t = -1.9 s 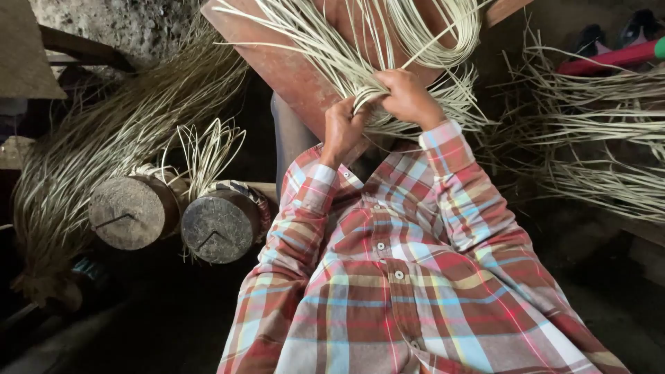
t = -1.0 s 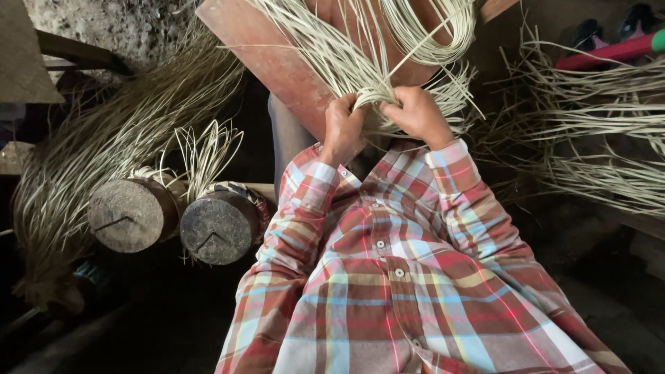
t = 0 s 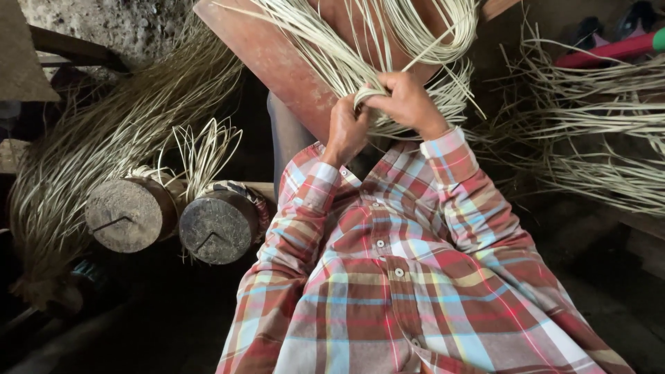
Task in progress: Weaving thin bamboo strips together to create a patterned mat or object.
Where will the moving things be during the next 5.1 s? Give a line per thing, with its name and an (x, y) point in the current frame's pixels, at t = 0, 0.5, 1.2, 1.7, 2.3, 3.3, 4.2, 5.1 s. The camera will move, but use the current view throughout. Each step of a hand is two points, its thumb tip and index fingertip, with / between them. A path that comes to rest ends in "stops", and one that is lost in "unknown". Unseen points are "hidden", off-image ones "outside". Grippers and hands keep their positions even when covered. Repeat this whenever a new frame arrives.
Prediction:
left hand: (371, 108)/(372, 106) (366, 106)/(366, 116) (370, 103)/(376, 101) (375, 102)/(381, 95) (373, 99)/(371, 87) (362, 103)/(373, 87) (338, 49)/(344, 40) (344, 106)/(346, 111)
right hand: (361, 105)/(373, 102) (375, 89)/(378, 97) (373, 112)/(385, 108) (394, 101)/(397, 101) (374, 100)/(381, 87) (377, 138)/(376, 110) (373, 136)/(380, 154) (392, 138)/(390, 126)

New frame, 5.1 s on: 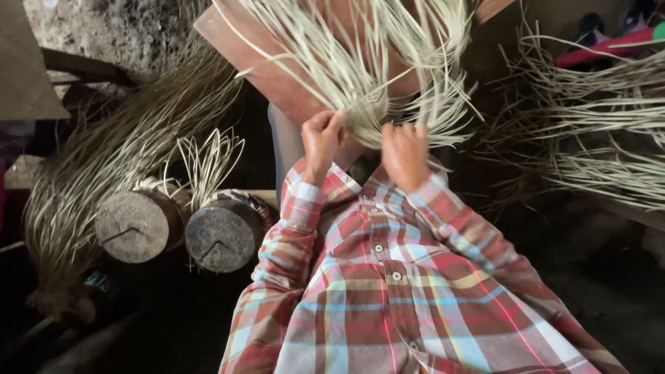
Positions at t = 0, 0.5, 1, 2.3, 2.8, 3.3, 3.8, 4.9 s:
single thin bamboo strip: hidden hidden (464, 49) (430, 121) (444, 110) (464, 96) (428, 126) (414, 112)
left hand: (341, 113)/(343, 118) (335, 108)/(335, 115) (339, 115)/(336, 129) (395, 147)/(427, 134) (386, 155)/(382, 160) (376, 141)/(382, 141) (397, 167)/(407, 167) (392, 133)/(400, 125)
right hand: (389, 142)/(387, 131) (451, 133)/(454, 131) (466, 46)/(461, 51) (431, 147)/(427, 143) (446, 127)/(440, 126) (468, 122)/(470, 91) (421, 130)/(409, 126) (392, 137)/(390, 131)

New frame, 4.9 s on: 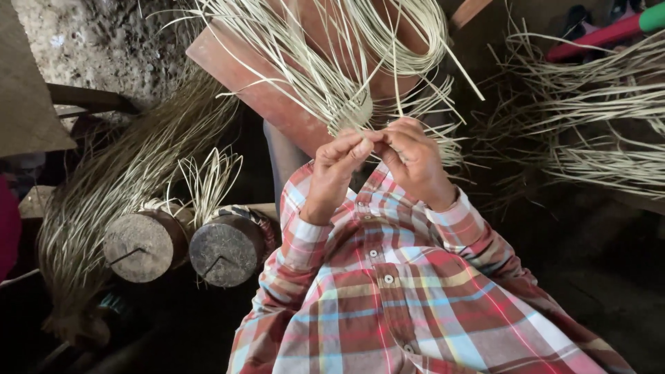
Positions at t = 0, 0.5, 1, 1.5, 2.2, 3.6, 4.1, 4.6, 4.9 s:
single thin bamboo strip: (393, 121) (288, 125) (377, 110) (409, 128) (385, 129) (397, 111) stops
left hand: (372, 142)/(380, 134) (267, 129)/(275, 130) (370, 142)/(375, 153) (350, 173)/(354, 185) (351, 165)/(345, 178) (375, 148)/(377, 141) (369, 162)/(372, 170) (367, 165)/(371, 171) (386, 139)/(391, 143)
right hand: (375, 146)/(372, 140) (489, 90)/(483, 90) (368, 130)/(364, 149) (484, 69)/(474, 63) (373, 131)/(364, 135) (380, 122)/(379, 129) (397, 105)/(399, 126) (403, 101)/(403, 118) (389, 108)/(394, 129)

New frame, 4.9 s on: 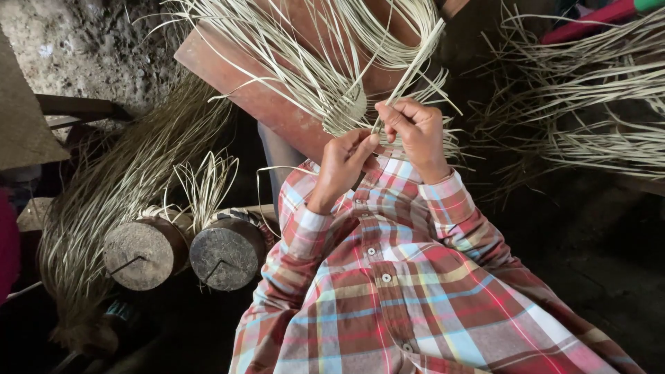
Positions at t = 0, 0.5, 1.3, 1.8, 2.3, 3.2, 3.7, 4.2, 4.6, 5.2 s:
single thin bamboo strip: (389, 106) (389, 105) (381, 106) (377, 102) (366, 103) (370, 102) (375, 109) (357, 111) (361, 111) (334, 111)
left hand: (377, 136)/(382, 140) (376, 137)/(382, 142) (364, 138)/(368, 139) (364, 129)/(370, 132) (356, 127)/(363, 131) (319, 158)/(322, 149) (333, 150)/(325, 150) (292, 161)/(291, 164) (316, 171)/(320, 170) (328, 146)/(333, 143)
right hand: (377, 105)/(384, 126) (377, 107)/(382, 129) (375, 99)/(374, 104) (359, 106)/(362, 112) (350, 114)/(371, 130) (372, 87)/(370, 93) (379, 88)/(379, 99) (390, 73)/(391, 81) (396, 52)/(397, 61) (344, 144)/(335, 137)

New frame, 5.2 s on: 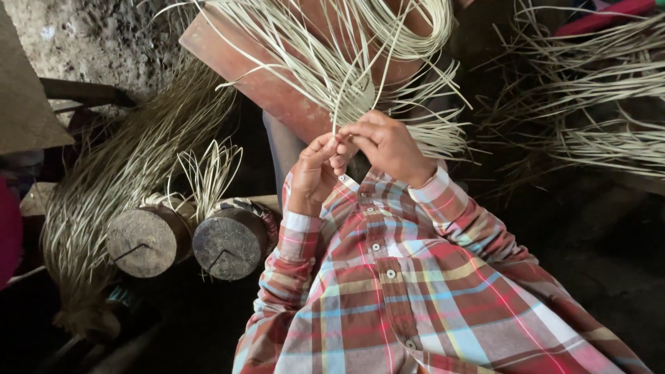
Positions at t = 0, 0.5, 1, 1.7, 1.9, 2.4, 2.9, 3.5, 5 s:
partly woven bamboo piece with loose strands: (352, 101) (352, 101) (352, 101) (352, 101) (352, 101) (347, 105) (348, 103) (336, 109) (330, 106)
single thin bamboo strip: (341, 104) (345, 105) (340, 104) (339, 116) (317, 118) (332, 111) (336, 108) (320, 119) (284, 161)
left hand: (334, 140)/(340, 136) (334, 151)/(339, 148) (333, 134)/(340, 132) (334, 138)/(335, 133) (270, 159)/(276, 170) (328, 120)/(331, 119) (326, 121)/(328, 120) (324, 120)/(329, 120) (324, 120)/(326, 112)
right hand: (351, 138)/(341, 131) (389, 87)/(385, 91) (342, 133)/(340, 129) (350, 118)/(350, 121) (360, 85)/(366, 92) (349, 87)/(357, 91) (374, 54)/(386, 67) (358, 106)/(330, 109) (324, 108)/(330, 104)

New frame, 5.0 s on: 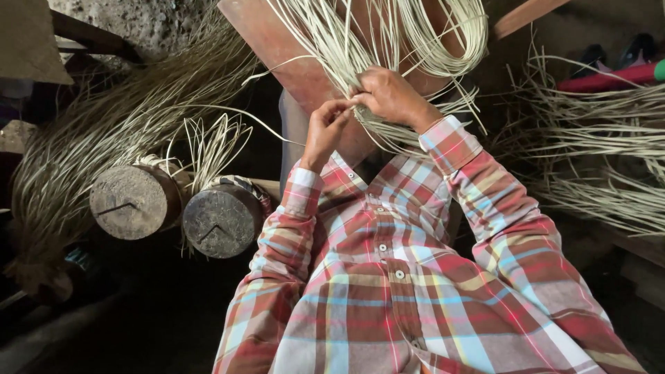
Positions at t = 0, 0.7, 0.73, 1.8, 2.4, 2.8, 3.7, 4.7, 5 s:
single thin bamboo strip: (301, 143) (303, 130) (303, 130) (306, 126) (307, 123) (307, 120) (308, 129) stops
left hand: (350, 112)/(354, 104) (354, 110)/(359, 108) (355, 110)/(359, 109) (357, 113)/(362, 113) (358, 106)/(359, 115) (363, 111)/(366, 120) (363, 110)/(365, 112) (366, 111)/(364, 106) (357, 107)/(357, 112)
right hand: (352, 100)/(359, 98) (352, 101)/(365, 99) (352, 100)/(365, 98) (350, 109)/(363, 103) (363, 111)/(373, 112) (357, 101)/(366, 98) (366, 105)/(364, 95) (370, 97)/(372, 97) (378, 106)/(377, 110)

